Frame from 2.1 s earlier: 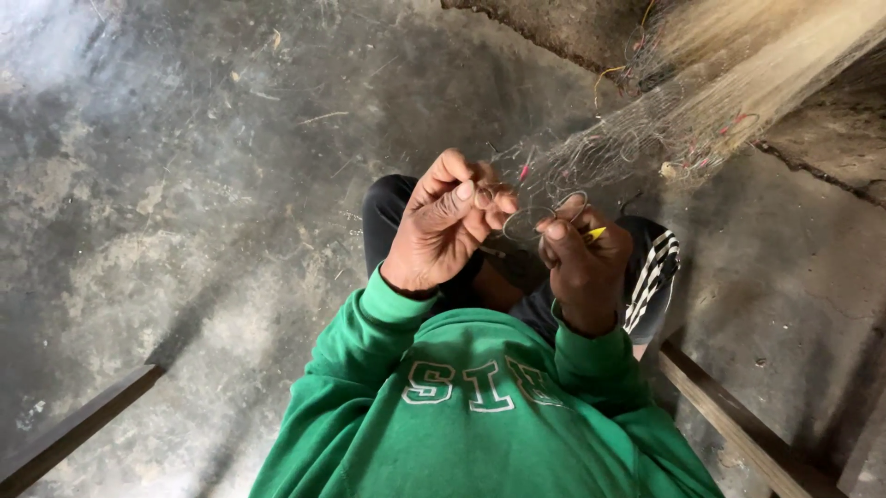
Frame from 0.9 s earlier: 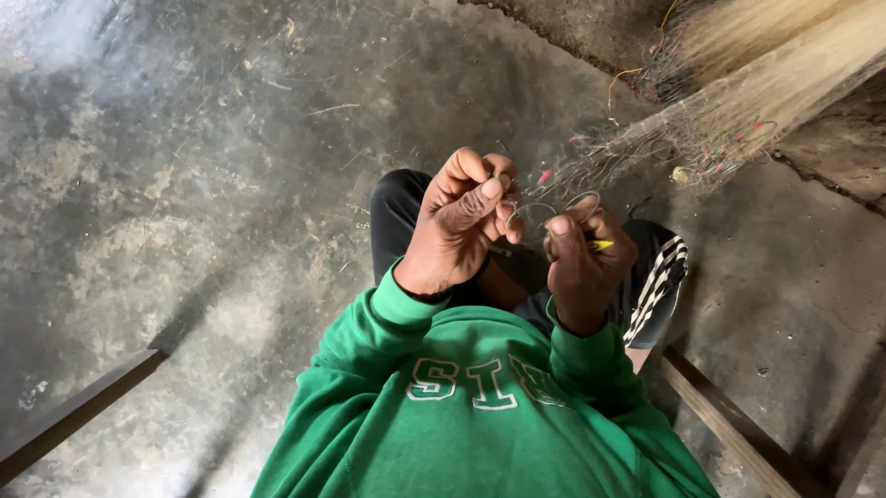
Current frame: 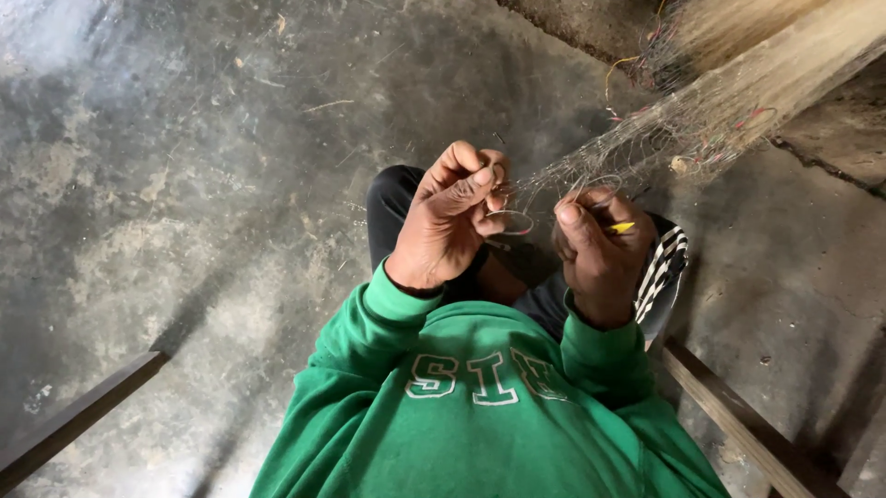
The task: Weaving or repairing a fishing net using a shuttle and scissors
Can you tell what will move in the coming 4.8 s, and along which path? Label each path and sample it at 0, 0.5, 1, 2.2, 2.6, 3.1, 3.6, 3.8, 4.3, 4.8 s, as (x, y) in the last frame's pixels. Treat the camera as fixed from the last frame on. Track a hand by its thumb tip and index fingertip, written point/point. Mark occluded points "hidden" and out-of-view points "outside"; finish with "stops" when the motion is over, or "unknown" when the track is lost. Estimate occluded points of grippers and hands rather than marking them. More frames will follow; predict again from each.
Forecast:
yellow netting shuttle: (620, 228) (609, 234) (617, 254) (588, 251) (581, 259) (575, 251) (590, 240) (585, 207) (605, 235) (602, 234)
translucent fishing net: (734, 97) (727, 97) (715, 93) (724, 93) (728, 93) (723, 93) (714, 92) (719, 95) (715, 96) (710, 98)
left hand: (490, 174)/(476, 170) (487, 177)/(476, 172) (482, 175)/(468, 179) (530, 199)/(509, 176) (521, 185)/(490, 182) (501, 179)/(482, 173) (501, 185)/(485, 180) (501, 185)/(485, 182) (489, 169)/(469, 173) (492, 169)/(474, 176)
right hand: (564, 208)/(560, 205) (555, 216)/(552, 213) (579, 210)/(591, 205) (559, 211)/(556, 219) (556, 218)/(554, 222) (547, 217)/(545, 219) (553, 218)/(548, 230) (558, 208)/(543, 199) (558, 234)/(554, 230) (550, 227)/(550, 221)

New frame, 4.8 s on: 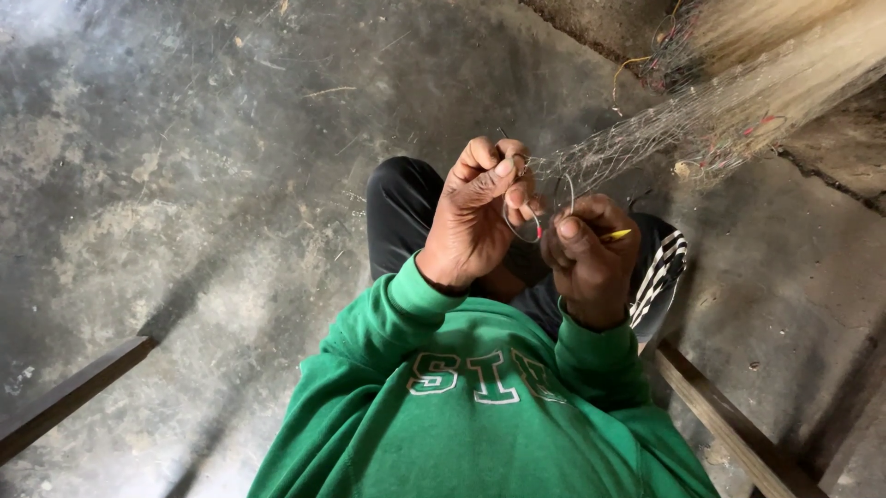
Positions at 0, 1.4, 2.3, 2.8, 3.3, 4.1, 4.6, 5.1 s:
yellow netting shuttle: (616, 235) (618, 242) (600, 244) (616, 226) (595, 218) (597, 220) (602, 224) (615, 216)
thin metal ring: (522, 221) (556, 194) (544, 204) (541, 195) (528, 206) (523, 205) (532, 184) (536, 188)
left hand: (510, 164)/(490, 170) (499, 167)/(481, 175) (546, 203)/(529, 170) (522, 215)/(520, 181) (519, 219)/(513, 206) (513, 201)/(514, 192) (535, 198)/(512, 194) (493, 185)/(472, 187)
right hand: (563, 226)/(563, 219) (578, 207)/(578, 208) (567, 202)/(574, 211) (572, 201)/(567, 200) (544, 200)/(541, 199) (537, 210)/(540, 210) (542, 201)/(547, 199) (567, 194)/(560, 192)

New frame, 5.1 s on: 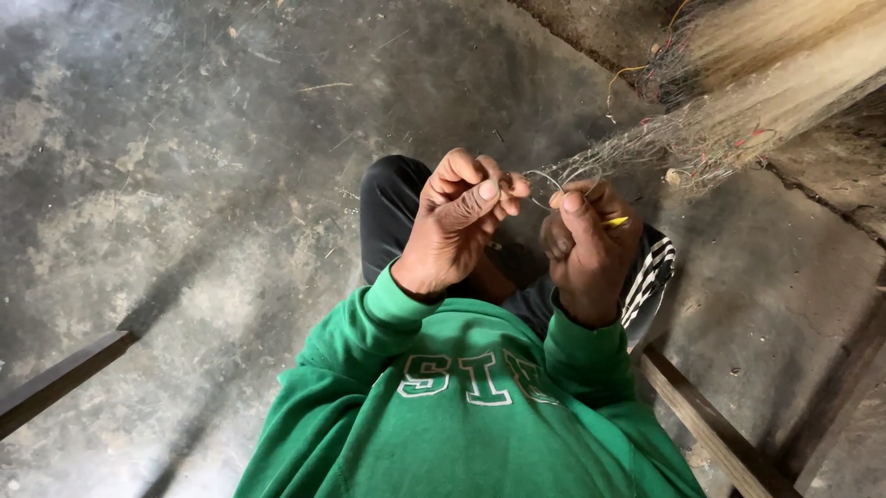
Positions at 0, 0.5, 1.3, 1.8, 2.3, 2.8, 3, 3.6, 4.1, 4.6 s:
yellow netting shuttle: (615, 221) (646, 275) (593, 257) (597, 248) (593, 245) (593, 249) (602, 238) (591, 240) (605, 253) (636, 290)
translucent fishing net: (741, 115) (733, 118) (726, 119) (724, 120) (728, 121) (724, 121) (725, 122) (734, 120) (727, 122) (726, 122)
thin metal ring: (539, 191) (540, 194) (539, 201) (535, 202) (532, 201) (523, 203) (526, 200) (530, 192) (526, 209) (531, 208)
left hand: (497, 187)/(476, 189) (496, 187)/(474, 191) (498, 191)/(474, 194) (504, 199)/(485, 203) (499, 198)/(479, 198) (498, 202)/(477, 200) (498, 203)/(473, 204) (498, 190)/(475, 198) (501, 208)/(497, 178) (491, 207)/(487, 187)
right hand: (568, 199)/(560, 196) (602, 227)/(606, 214) (550, 216)/(554, 212) (560, 205)/(557, 206) (556, 205)/(549, 206) (536, 220)/(539, 219) (551, 207)/(552, 212) (553, 197)/(554, 204) (555, 220)/(572, 212) (622, 302)/(598, 261)

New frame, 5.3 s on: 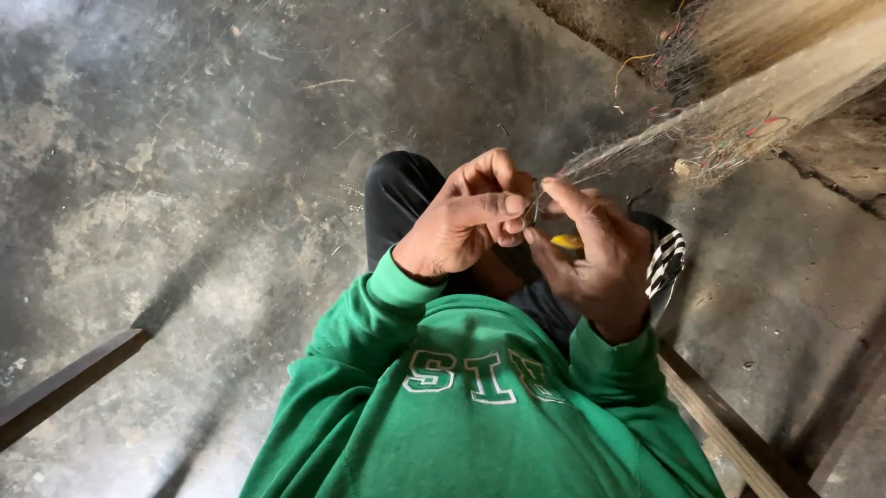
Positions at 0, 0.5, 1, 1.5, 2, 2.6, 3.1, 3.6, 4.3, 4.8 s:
yellow netting shuttle: (566, 242) (603, 243) (592, 238) (611, 219) (587, 225) (608, 222) (615, 211) (622, 206) (627, 268) (543, 238)
translucent fishing net: (745, 105) (762, 105) (757, 102) (747, 101) (751, 103) (750, 104) (755, 104) (757, 102) (763, 101) (755, 103)
thin metal ring: (536, 203) (556, 199) (537, 205) (542, 197) (532, 207) (543, 196) (553, 190) (554, 191) (545, 203) (539, 202)
left hand: (524, 206)/(511, 187) (523, 198)/(522, 180) (500, 209)/(512, 173) (505, 212)/(511, 178) (516, 221)/(512, 180) (504, 218)/(493, 193) (510, 210)/(500, 184) (510, 210)/(496, 183) (499, 208)/(491, 191) (502, 215)/(491, 196)
right hand: (529, 223)/(545, 186) (571, 204)/(579, 204) (557, 215)/(547, 191) (554, 215)/(554, 212) (549, 220)/(550, 202) (542, 214)/(544, 215) (557, 196)/(554, 208) (568, 193)/(561, 213) (631, 278)/(621, 252) (554, 250)/(547, 214)

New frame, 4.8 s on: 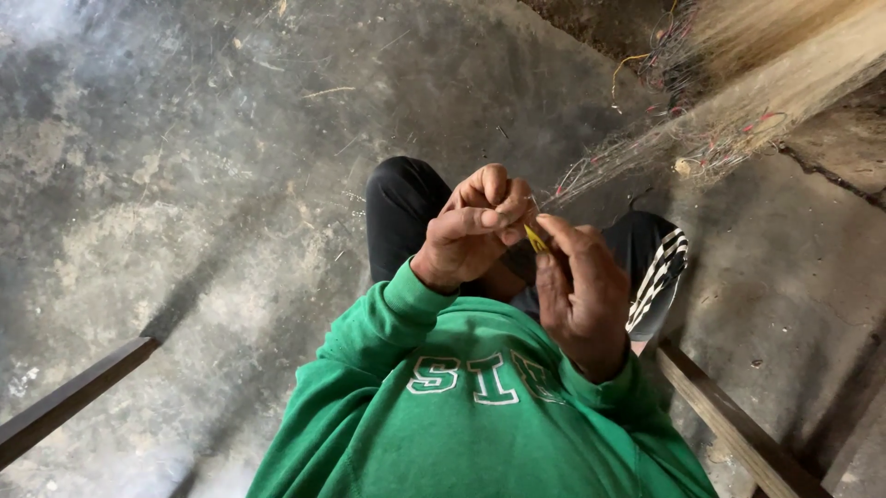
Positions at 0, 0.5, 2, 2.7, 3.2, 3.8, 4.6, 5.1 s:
yellow netting shuttle: (536, 241) (566, 233) (540, 462) (438, 417) (541, 244) (557, 232) (550, 210) (795, 337)
translucent fishing net: (741, 102) (750, 102) (763, 101) (761, 104) (753, 100) (758, 103) (765, 101) (746, 101)
left hand: (495, 219)/(485, 201) (507, 223)/(492, 205) (490, 194)/(474, 194) (491, 213)/(475, 212) (500, 233)/(478, 226) (501, 222)/(480, 218) (529, 241)/(495, 234) (503, 213)/(479, 193)
right hand: (548, 252)/(540, 217) (570, 248)/(562, 217) (548, 464)/(525, 469) (465, 414)/(439, 414) (549, 256)/(550, 216) (563, 246)/(555, 217) (545, 215)/(554, 214) outside/(853, 339)

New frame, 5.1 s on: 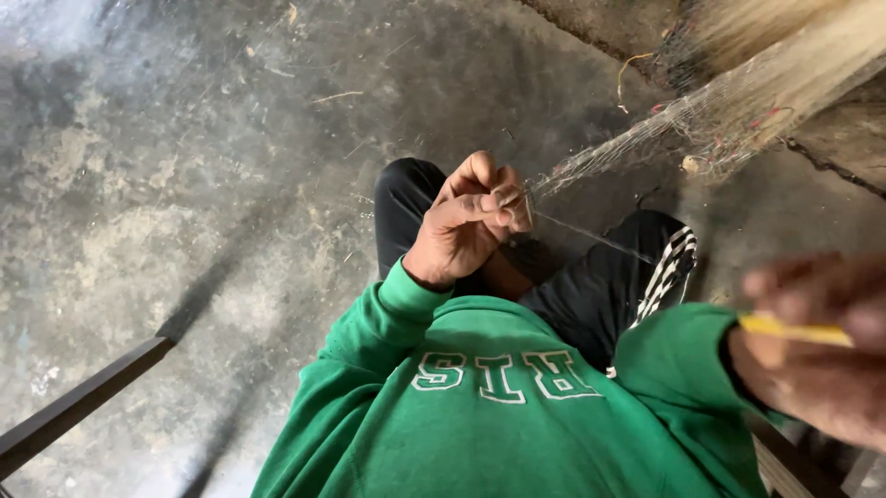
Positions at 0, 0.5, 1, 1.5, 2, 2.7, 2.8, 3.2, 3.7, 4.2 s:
yellow netting shuttle: (796, 331) (754, 237) (679, 225) (608, 214) (539, 204) (683, 272) (723, 264) (762, 148) (507, 322) (542, 201)
translucent fishing net: (741, 97) (737, 97) (743, 94) (728, 93) (724, 97) (722, 98) (721, 99) (729, 95) stops
left hand: (504, 211)/(480, 192) (511, 217)/(481, 198) (520, 227)/(483, 203) (517, 194)/(504, 188) (512, 167)/(517, 194) (501, 203)/(481, 191) (506, 207)/(482, 196) (515, 218)/(488, 217) (513, 211)/(498, 192) (499, 214)/(493, 191)
right hand: outside/(854, 331) (721, 250)/(742, 220) (525, 352)/(503, 338) (550, 207)/(537, 178) (535, 202)/(539, 194) (638, 281)/(634, 277) (669, 276)/(654, 263) (707, 178)/(678, 154) (489, 350)/(468, 282) (549, 201)/(558, 205)

